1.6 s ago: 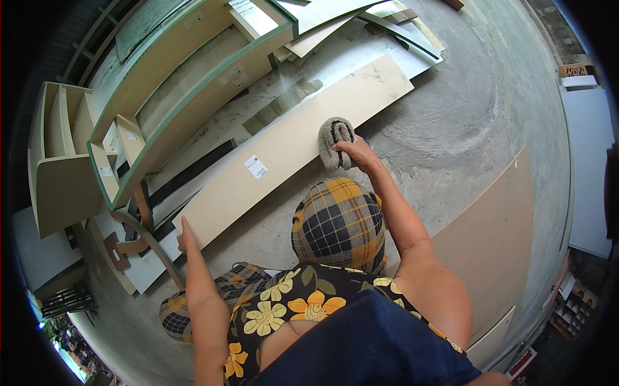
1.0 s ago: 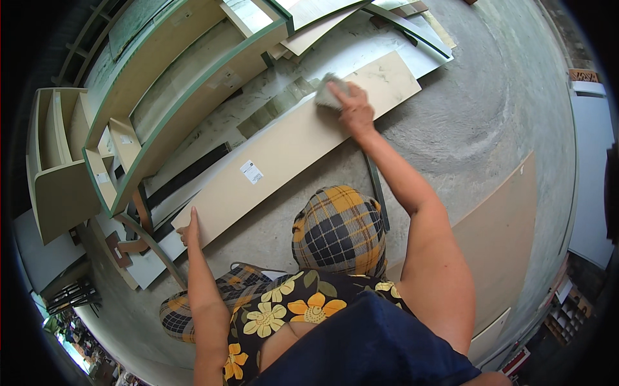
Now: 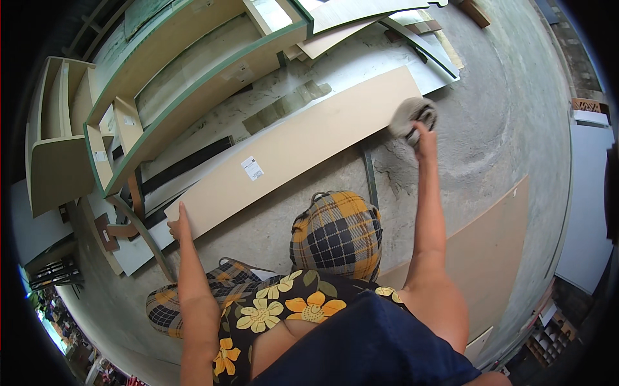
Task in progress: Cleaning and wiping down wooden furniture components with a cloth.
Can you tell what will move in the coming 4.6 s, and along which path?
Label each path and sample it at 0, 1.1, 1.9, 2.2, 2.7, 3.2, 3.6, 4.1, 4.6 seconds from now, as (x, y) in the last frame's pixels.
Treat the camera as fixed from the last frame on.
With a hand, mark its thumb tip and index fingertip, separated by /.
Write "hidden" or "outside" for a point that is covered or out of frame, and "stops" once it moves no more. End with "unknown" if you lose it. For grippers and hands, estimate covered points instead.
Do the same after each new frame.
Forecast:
grey cleaning cloth: (412, 118) (396, 124) (385, 71) (376, 57) (379, 62) (297, 106) (276, 166) (231, 168) (216, 193)
long beige wooden plank: (295, 143) (293, 153) (286, 132) (283, 124) (287, 137) (310, 157) stops
left hand: (185, 202)/(169, 223) (183, 199)/(176, 201) (161, 182)/(175, 186) (172, 186)/(173, 180) (181, 184)/(183, 187) (197, 173)/(195, 181) (201, 171)/(198, 180) (207, 168)/(204, 178) (202, 171)/(203, 177)
right hand: (414, 123)/(414, 117) (403, 128)/(399, 127) (389, 76)/(399, 77) (378, 61)/(395, 64) (379, 69)/(391, 72) (312, 132)/(317, 117) (318, 173)/(303, 155) (251, 184)/(228, 154) (232, 192)/(213, 189)

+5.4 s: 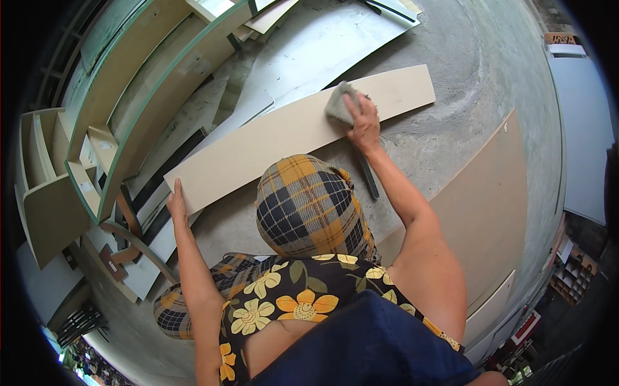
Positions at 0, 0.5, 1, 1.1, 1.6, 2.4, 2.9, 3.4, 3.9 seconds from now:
grey cleaning cloth: (341, 104) (427, 82) (378, 137) (366, 135) (364, 124) (350, 70) (363, 44) (290, 53) (280, 75)
long beige wooden plank: (300, 132) (303, 133) (303, 131) (304, 130) (301, 128) (286, 94) (294, 77) (305, 69) (307, 63)
left hand: (178, 179)/(181, 185) (176, 184)/(180, 189) (175, 186)/(179, 191) (176, 184)/(180, 190) (177, 179)/(182, 191) (177, 176)/(186, 184) (202, 156)/(204, 170) (216, 149)/(192, 147) (240, 166)/(212, 139)
right hand: (356, 119)/(354, 93) (421, 87)/(437, 78) (386, 137)/(383, 134) (374, 138)/(369, 135) (370, 129)/(366, 123) (356, 75)/(352, 72) (365, 45)/(363, 46) (300, 78)/(303, 38) (346, 10)/outside

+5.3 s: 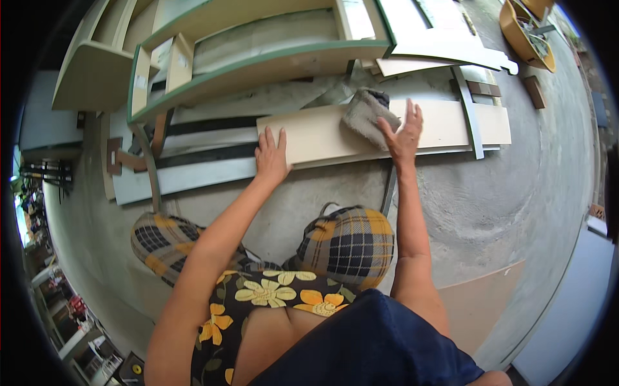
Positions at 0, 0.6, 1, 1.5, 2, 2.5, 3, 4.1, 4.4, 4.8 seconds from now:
grey cleaning cloth: (370, 117) (355, 107) (348, 143) (408, 107) (331, 86) (346, 83) (336, 96) (409, 64) (402, 70) (409, 75)
green-edged wooden frame: (259, 43) (259, 43) (259, 43) (259, 43) (259, 43) (259, 43) (259, 43) (278, 38) (272, 42) (282, 37)
left hand: (290, 167)/(282, 130) (297, 158)/(291, 135) (207, 119)/(202, 107) (171, 192)/(154, 187) (170, 210)/(160, 205) (181, 199)/(169, 196) (174, 186)/(158, 184) (180, 114)/(166, 88) (186, 130)/(180, 104) (183, 116)/(176, 99)
right hand: (384, 120)/(416, 101) (349, 132)/(356, 103) (358, 156)/(345, 136) (396, 118)/(401, 103) (320, 104)/(323, 93) (329, 101)/(335, 91) (319, 111)/(322, 89) (408, 67)/(429, 63) (377, 56)/(412, 76) (383, 62)/(419, 81)

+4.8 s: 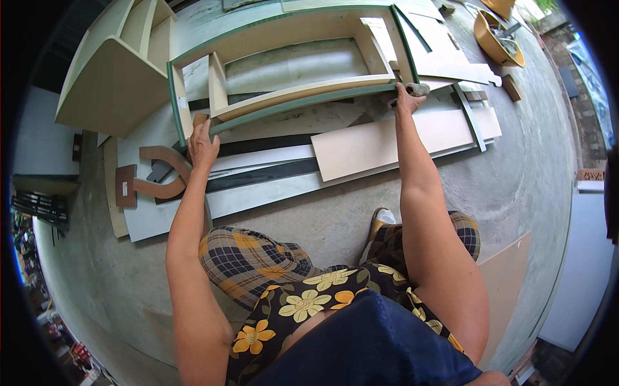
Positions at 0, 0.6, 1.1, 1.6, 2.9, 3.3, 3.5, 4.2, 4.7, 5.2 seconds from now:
grey cleaning cloth: (414, 92) (417, 93) (415, 93) (418, 89) (382, 74) (382, 78) (335, 94) (310, 88) (162, 183) (332, 95)
green-edged wooden frame: (292, 66) (295, 67) (294, 69) (290, 69) (250, 84) (252, 82) (256, 83) (258, 86) (265, 75) (259, 78)
left hand: (214, 139)/(206, 122) (192, 133)/(182, 137) (189, 127)/(183, 130) (176, 126)/(171, 129) (139, 165)/(132, 167) (138, 162)/(132, 166) (144, 161)/(136, 164) (145, 158)/(140, 157) (153, 150)/(146, 151) (151, 151)/(146, 150)
right hand: (395, 82)/(423, 96) (402, 81)/(425, 95) (405, 83)/(423, 95) (407, 81)/(424, 93) (376, 65)/(394, 71) (372, 76)/(387, 72) (321, 98)/(340, 84) (312, 100)/(332, 82) (171, 190)/(159, 167) (328, 95)/(350, 88)

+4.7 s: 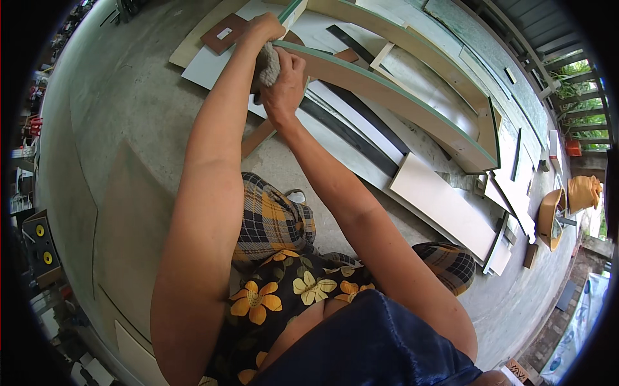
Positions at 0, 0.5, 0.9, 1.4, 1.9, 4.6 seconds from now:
grey cleaning cloth: (267, 68) (446, 143) (367, 96) (473, 160) (468, 164) (473, 177)
green-edged wooden frame: (401, 68) (397, 66) (395, 69) (395, 68) (395, 73) (557, 129)
left hand: (277, 32)/(268, 27) (273, 31)/(268, 26) (253, 31)/(247, 28) (250, 31)/(246, 27) (253, 43)/(250, 44) unknown
right hand: (267, 81)/(279, 53) (444, 140)/(460, 152) (377, 106)/(396, 95) (474, 170)/(473, 164) (473, 168)/(473, 154) (490, 182)/(489, 171)

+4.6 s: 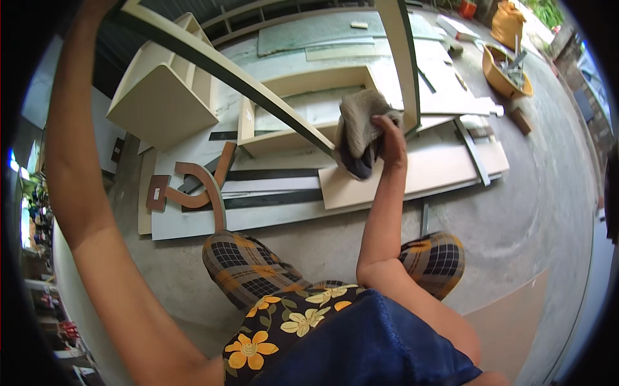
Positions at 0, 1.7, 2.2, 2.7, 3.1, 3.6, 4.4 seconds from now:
grey cleaning cloth: (364, 130) (414, 131) outside (201, 12) (246, 53) (362, 124) (396, 109)
green-edged wooden frame: (290, 48) hidden (327, 35) (324, 35) (314, 49) (324, 68) (332, 67)
right hand: (373, 118)/(370, 114) (417, 121)/(429, 122) outside outside (257, 70)/(241, 39) (376, 122)/(364, 105) (403, 118)/(398, 108)

